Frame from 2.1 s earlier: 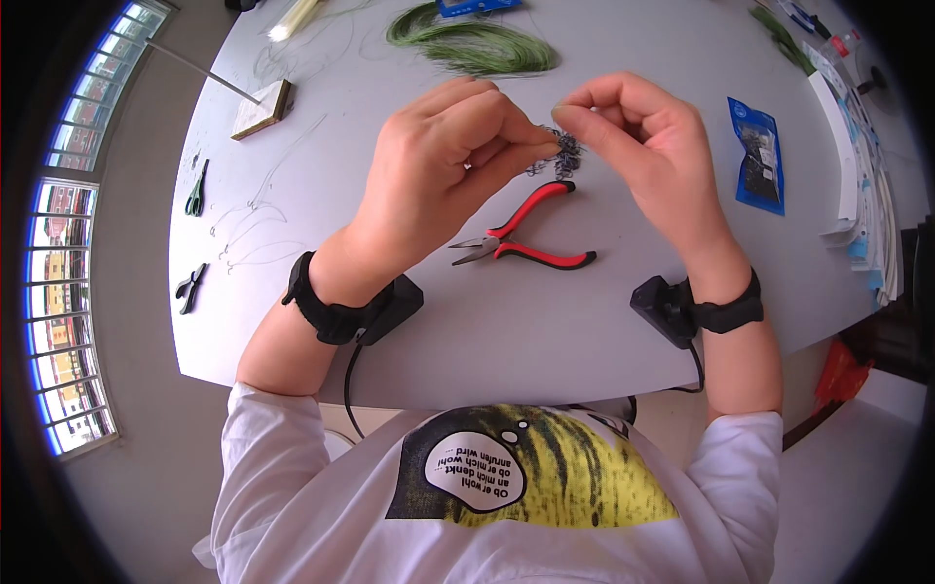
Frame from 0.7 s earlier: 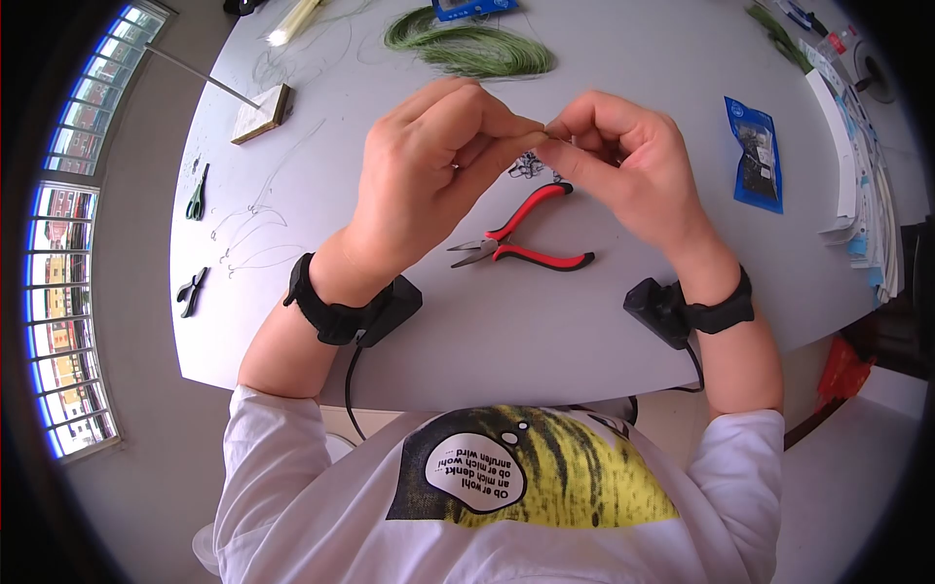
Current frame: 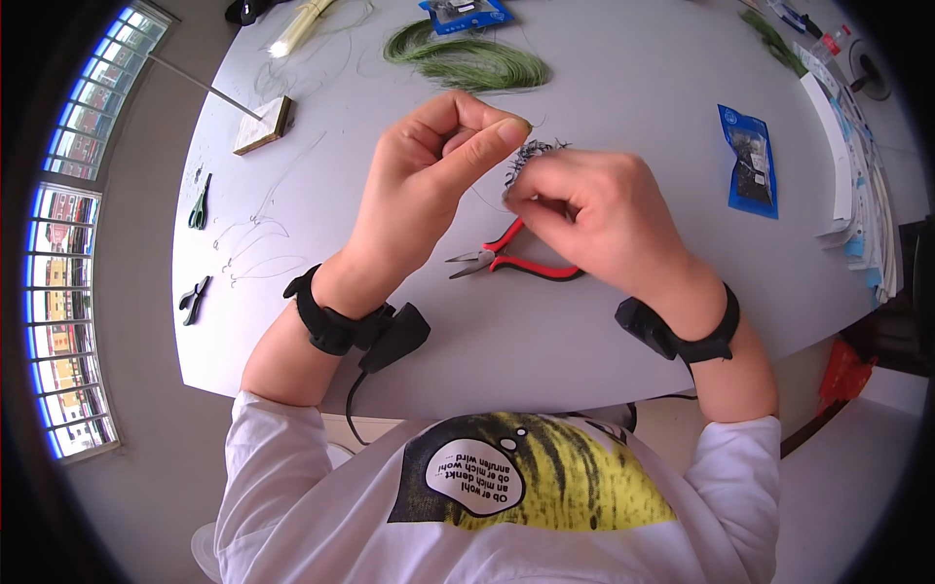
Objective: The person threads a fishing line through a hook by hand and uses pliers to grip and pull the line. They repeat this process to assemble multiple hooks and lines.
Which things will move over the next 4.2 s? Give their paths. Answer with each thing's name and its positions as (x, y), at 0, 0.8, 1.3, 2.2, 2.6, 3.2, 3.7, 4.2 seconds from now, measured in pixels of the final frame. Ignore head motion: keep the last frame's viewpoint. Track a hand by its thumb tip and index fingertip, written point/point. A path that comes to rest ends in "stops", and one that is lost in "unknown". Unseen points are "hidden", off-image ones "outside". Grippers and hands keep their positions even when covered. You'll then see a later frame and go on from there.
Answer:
red and black needle-nose pliers: (508, 255) (504, 253) (514, 254) (559, 122) (560, 120) (718, 76) (805, 92) (807, 100)
thin green fishing line strand: (520, 152) (474, 87) (478, 89) (481, 90) (482, 90) (539, 38) (596, 37) (601, 40)
left hand: (514, 131)/(511, 138) (459, 87)/(460, 96) (462, 95)/(454, 99) (464, 98)/(453, 103) (467, 99)/(454, 103) (439, 81)/(433, 77) (427, 79)/(424, 79) (430, 81)/(426, 85)
right hand: (527, 201)/(534, 201) (554, 270)/(529, 220) (554, 269)/(545, 225) (592, 168)/(602, 114) (597, 163)/(604, 113) (725, 104)/(738, 85) (807, 110)/(819, 117) (811, 114)/(823, 121)

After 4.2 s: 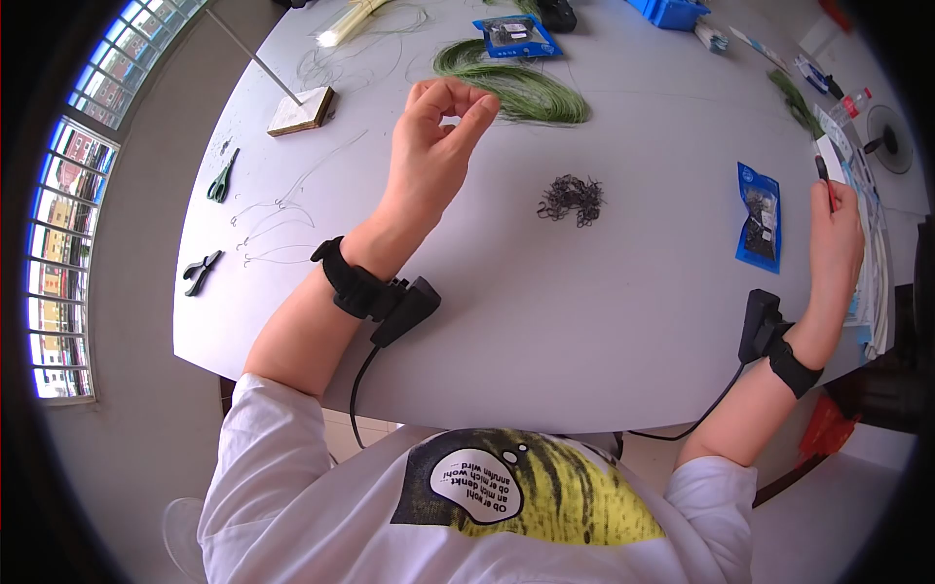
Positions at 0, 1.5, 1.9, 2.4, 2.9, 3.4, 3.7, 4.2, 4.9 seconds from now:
red and black needle-nose pliers: (821, 168) (543, 290) stops
thin green fishing line strand: (650, 93) (602, 181) (601, 183) (609, 181) (598, 183) (603, 179) (598, 193) (624, 166) (598, 173)
small dark fishing hook: hidden (597, 184) (598, 186) (602, 182) (600, 172) (597, 185) (599, 189) (616, 166) (596, 176)
left hand: (493, 104)/(486, 106) (577, 191)/(582, 178) (577, 192)/(574, 184) (576, 180)/(570, 168) (576, 186)/(586, 178) (575, 187)/(574, 185) (581, 190)/(580, 188) (533, 136)/(533, 114) (582, 181)/(579, 180)
right hand: (822, 180)/(832, 187) (611, 191)/(607, 193) (610, 196)/(612, 200) (620, 189)/(623, 193) (612, 193)/(622, 191) (622, 187)/(634, 184) (615, 197)/(624, 197) (628, 170)/(632, 180) (611, 181)/(608, 186)

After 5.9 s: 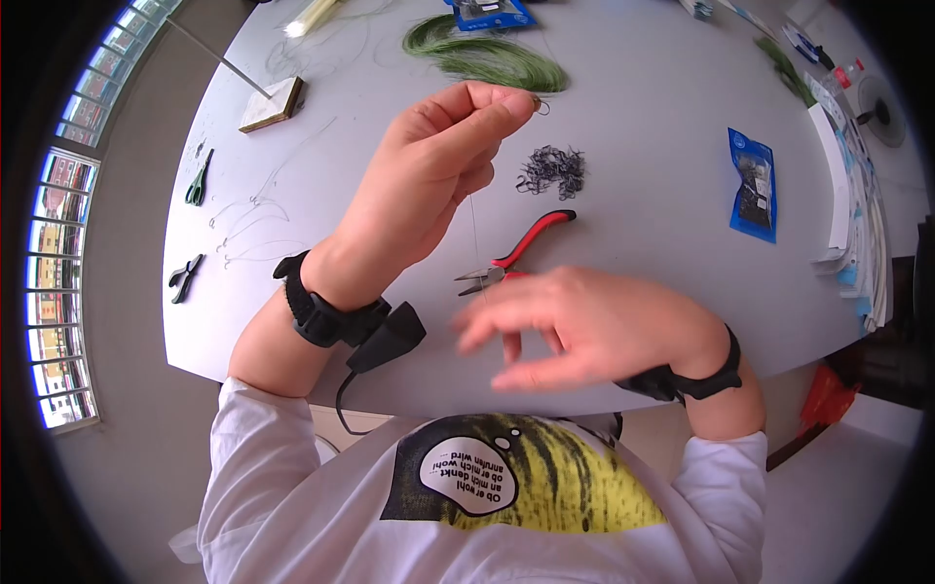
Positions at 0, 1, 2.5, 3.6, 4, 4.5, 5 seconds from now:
thin green fishing line strand: (473, 222) (573, 155) (461, 244) (465, 251) (464, 244) (462, 247) hidden
small dark fishing hook: (542, 107) (570, 157) (549, 152) (559, 157) (555, 157) stops
small dark fishing hook: hidden hidden (574, 143) (566, 158) (639, 233) hidden hidden
left hand: (518, 99)/(530, 110) (550, 153)/(552, 163) (535, 144)/(536, 157) (546, 154)/(547, 164) (545, 150)/(543, 160) (542, 146)/(540, 157) unknown
right hand: (508, 373)/(487, 344) (590, 165)/(594, 172) (594, 150)/(605, 149) (584, 165)/(595, 160) (652, 241)/(661, 238) (603, 244)/(608, 241) (631, 131)/(642, 132)

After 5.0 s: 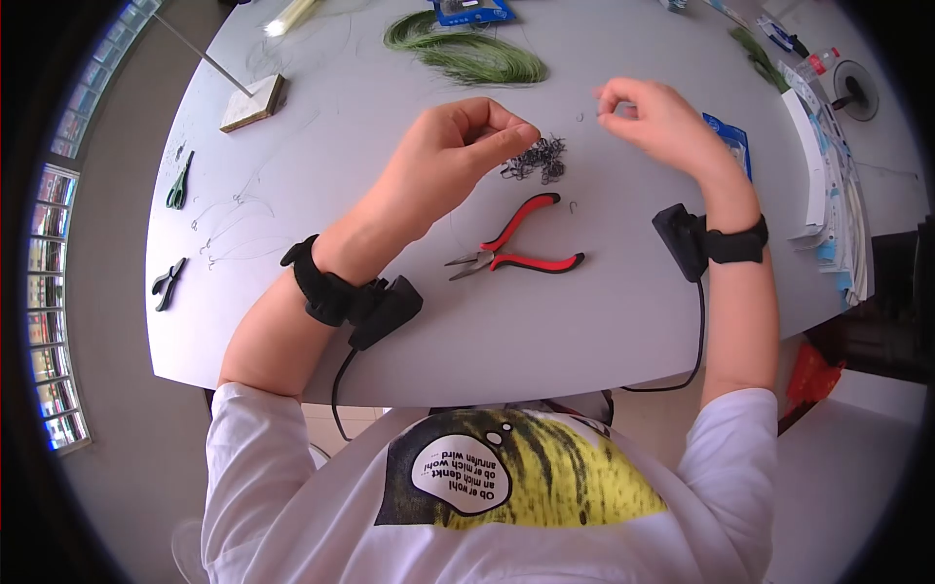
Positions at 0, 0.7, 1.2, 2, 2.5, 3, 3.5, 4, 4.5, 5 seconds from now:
right hand: (610, 117)/(620, 117) (595, 184)/(601, 182) (575, 155)/(586, 154) (575, 149)/(585, 149) (552, 158)/(559, 161) (564, 154)/(575, 154) (561, 154)/(570, 147) (566, 150)/(574, 150) stops

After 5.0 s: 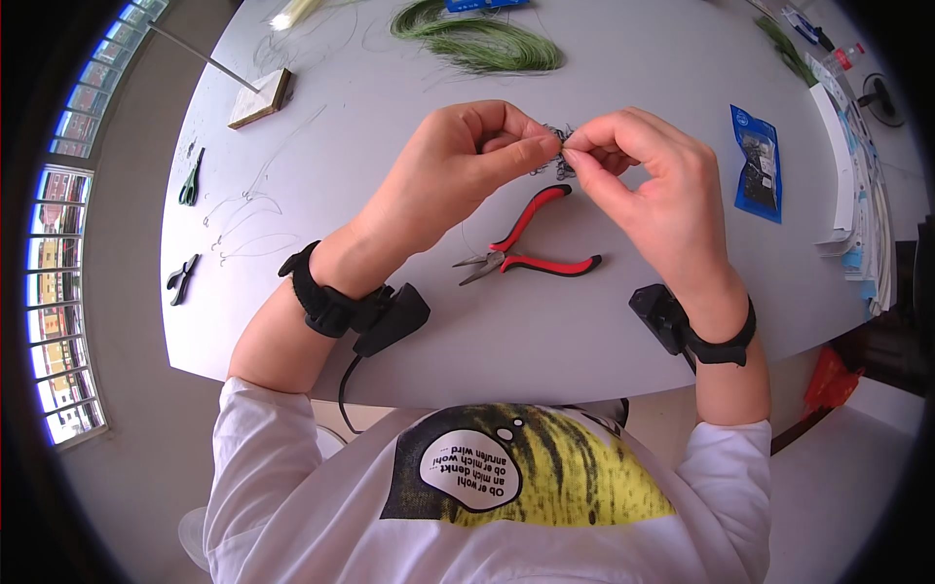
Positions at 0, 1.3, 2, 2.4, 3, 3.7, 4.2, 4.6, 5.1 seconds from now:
thin green fishing line strand: (465, 237) (471, 217) (613, 115) (632, 119) (594, 122) (590, 128) (586, 140) stops
small dark fishing hook: hidden (550, 114) (535, 103) (535, 107) (563, 137) (576, 137) stops
left hand: (552, 145)/(546, 155) (530, 105)/(533, 125) (514, 92)/(514, 105) (516, 97)/(513, 111) (552, 139)/(541, 148) (563, 136)/(556, 139) (564, 151)/(558, 148) (562, 151)/(557, 148) unknown
right hand: (583, 153)/(590, 150) (537, 187)/(522, 161) (771, 97)/(760, 113) (752, 85)/(727, 68) (637, 120)/(628, 117) (608, 135)/(611, 138) (603, 140)/(601, 143) (600, 144)/(603, 148) (601, 149)/(603, 153)

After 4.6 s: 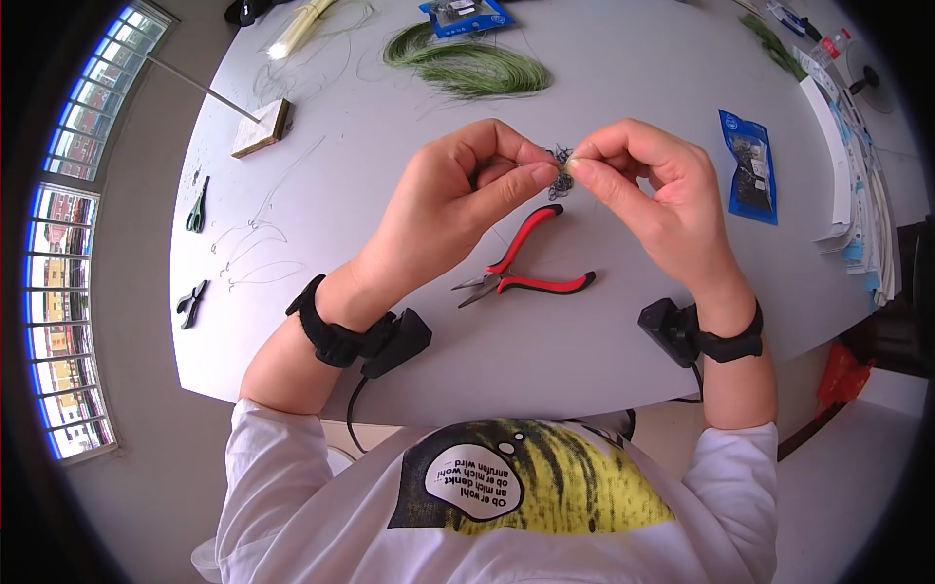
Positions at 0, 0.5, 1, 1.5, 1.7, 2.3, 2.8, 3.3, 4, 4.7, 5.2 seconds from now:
thin green fishing line strand: (564, 165) (562, 169) (557, 159) (558, 162) (557, 166) (553, 170) (552, 158) (485, 228) (553, 156) (525, 157) (540, 155)
small dark fishing hook: (561, 169) (557, 166) (554, 164) (554, 166) (554, 168) (552, 167) (546, 160) (523, 137) (544, 159) (529, 144) (536, 156)
right hand: (580, 165)/(583, 169) (581, 171)/(583, 174) (582, 164)/(587, 155) (580, 169)/(580, 162) (577, 170)/(581, 164) (569, 184)/(582, 182) (576, 172)/(589, 171) (515, 288)/(514, 259) (579, 164)/(582, 153) (534, 182)/(535, 186) (565, 165)/(576, 162)

